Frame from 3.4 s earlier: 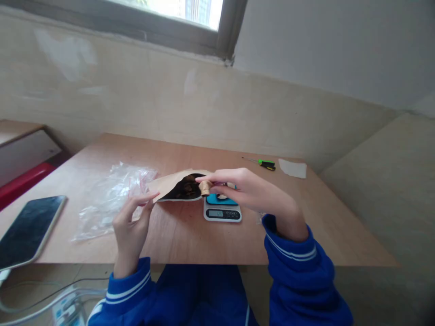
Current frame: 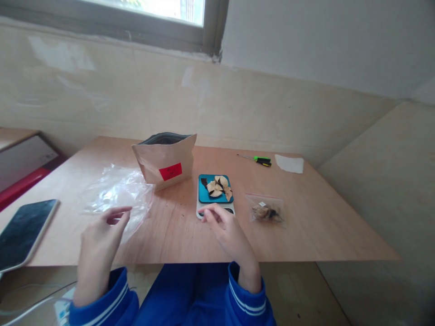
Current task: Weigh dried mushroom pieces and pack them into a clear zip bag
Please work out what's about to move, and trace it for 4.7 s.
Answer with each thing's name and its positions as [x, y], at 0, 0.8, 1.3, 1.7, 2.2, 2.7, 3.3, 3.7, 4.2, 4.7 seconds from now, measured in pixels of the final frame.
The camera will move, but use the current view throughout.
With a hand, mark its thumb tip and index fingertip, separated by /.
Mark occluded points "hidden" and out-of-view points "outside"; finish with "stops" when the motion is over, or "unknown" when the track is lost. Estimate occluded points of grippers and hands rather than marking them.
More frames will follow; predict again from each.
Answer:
clear zip bag: [130, 206] [190, 209] [184, 207] [184, 207] [184, 209] [184, 209] [185, 209] [185, 209] [185, 210] [180, 210]
pale dried mushroom slice: [215, 194] [215, 194] [215, 194] [215, 194] [215, 194] [214, 195] [221, 177] [185, 202] stops
pale dried mushroom pieces: [211, 187] [211, 187] [211, 187] [211, 187] [211, 187] [211, 187] [211, 187] [210, 190] [213, 188] [181, 207]
left hand: [130, 211]/[131, 212] [178, 213]/[174, 216] [175, 209]/[170, 216] [178, 206]/[172, 212] [178, 201]/[171, 210] [178, 202]/[169, 210] [181, 202]/[172, 210] [179, 201]/[171, 210] [180, 202]/[171, 211] [174, 201]/[166, 210]
right hand: [204, 210]/[197, 213] [203, 203]/[203, 199] [227, 197]/[230, 187] [232, 194]/[232, 188] [215, 185]/[211, 178] [210, 195]/[207, 186] [214, 181]/[219, 173] [212, 185]/[207, 182] [213, 193]/[214, 186] [218, 185]/[218, 176]

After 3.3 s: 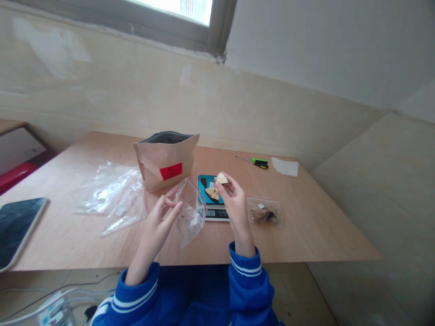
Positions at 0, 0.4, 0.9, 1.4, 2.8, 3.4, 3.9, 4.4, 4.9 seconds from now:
clear zip bag: [186, 210] [186, 211] [186, 211] [181, 211] [174, 210] [174, 210] [178, 211] [188, 202] [198, 215]
pale dried mushroom slice: [222, 178] [186, 203] [186, 204] [186, 206] hidden hidden hidden hidden hidden
pale dried mushroom pieces: [211, 192] [211, 191] [213, 188] [181, 208] [169, 213] [169, 213] [173, 214] hidden hidden
pale dark-edged mushroom slice: [221, 182] [221, 182] [221, 182] [218, 183] [181, 204] [182, 203] [187, 204] hidden hidden
left hand: [182, 203]/[172, 211] [181, 203]/[171, 211] [181, 203]/[172, 212] [174, 202]/[166, 211] [162, 197]/[156, 207] [163, 197]/[156, 207] [164, 197]/[159, 207] [172, 201]/[173, 209] [170, 198]/[171, 192]
right hand: [215, 182]/[219, 174] [213, 186]/[208, 183] [213, 194]/[214, 187] [217, 186]/[217, 177] [209, 184]/[205, 184] [212, 184]/[211, 184] [199, 194]/[200, 188] [196, 204]/[197, 191] [224, 207]/[210, 202]

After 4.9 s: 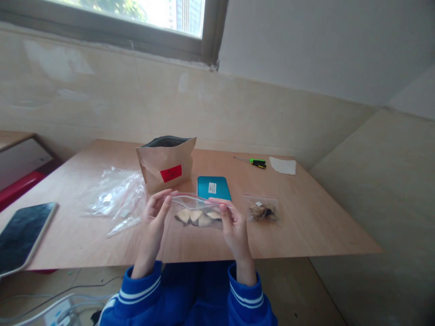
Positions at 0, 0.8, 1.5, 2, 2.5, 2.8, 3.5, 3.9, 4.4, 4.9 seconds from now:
clear zip bag: [198, 213] [202, 212] [205, 214] [200, 227] [202, 223] [202, 222] [199, 223] [195, 222] [198, 222] [195, 218]
left hand: [171, 197]/[172, 192] [175, 201]/[172, 204] [179, 202]/[176, 207] [191, 210]/[191, 212] [198, 215]/[199, 214] [198, 214]/[197, 213] [192, 214]/[195, 215] [186, 211]/[188, 210] [194, 212]/[192, 207] [190, 209]/[188, 209]
right hand: [221, 204]/[209, 200] [230, 198]/[226, 203] [235, 200]/[231, 206] [198, 218]/[199, 215] [208, 209]/[207, 217] [209, 209]/[206, 217] [205, 208]/[202, 218] [197, 211]/[196, 216] [207, 210]/[196, 212] [204, 211]/[202, 214]

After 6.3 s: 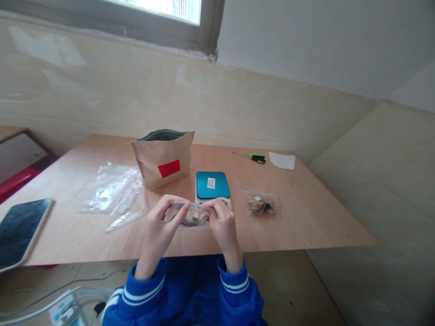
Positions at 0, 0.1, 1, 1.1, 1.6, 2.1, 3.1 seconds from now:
clear zip bag: [192, 215] [192, 215] [189, 215] [188, 215] [188, 214] [196, 213] [256, 208]
left hand: [188, 205]/[186, 206] [188, 205]/[186, 206] [181, 203]/[179, 204] [178, 201]/[176, 202] [171, 199]/[172, 202] [166, 197]/[173, 202] [136, 189]/[137, 183]
right hand: [205, 204]/[201, 211] [206, 203]/[201, 211] [205, 207]/[200, 211] [204, 209]/[200, 209] [208, 210]/[203, 206] [219, 202]/[212, 203] [255, 209]/[265, 202]

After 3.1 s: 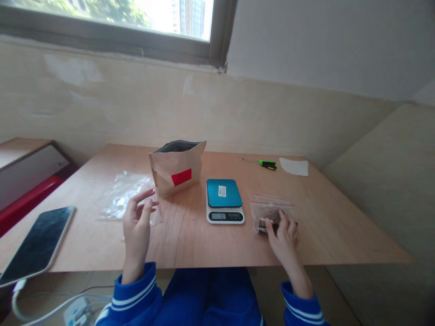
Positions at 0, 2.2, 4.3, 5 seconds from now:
brown paper pouch with red label: [177, 168] [184, 187] stops
clear zip bag: [271, 218] [269, 205] stops
left hand: [152, 199]/[152, 192] [168, 208]/[174, 201] [172, 212]/[177, 206] [170, 211]/[175, 204]
right hand: [269, 219]/[279, 211] [195, 195]/[186, 196] [177, 195]/[171, 187] [205, 195]/[194, 195]

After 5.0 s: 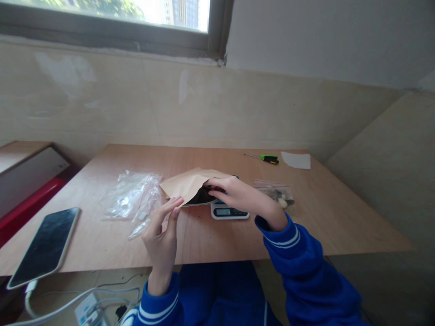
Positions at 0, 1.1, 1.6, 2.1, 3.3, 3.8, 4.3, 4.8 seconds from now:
dark dried mushroom pieces: [208, 189] [231, 191] hidden hidden hidden hidden hidden hidden
left hand: [176, 209]/[180, 201] [171, 206]/[174, 200] [175, 208]/[178, 201] [177, 209]/[180, 202] [160, 198]/[162, 193] [162, 201]/[164, 195] [170, 207]/[175, 200] [169, 207]/[173, 200]
right hand: [210, 192]/[198, 192] [238, 185]/[236, 183] [208, 197]/[190, 206] unknown

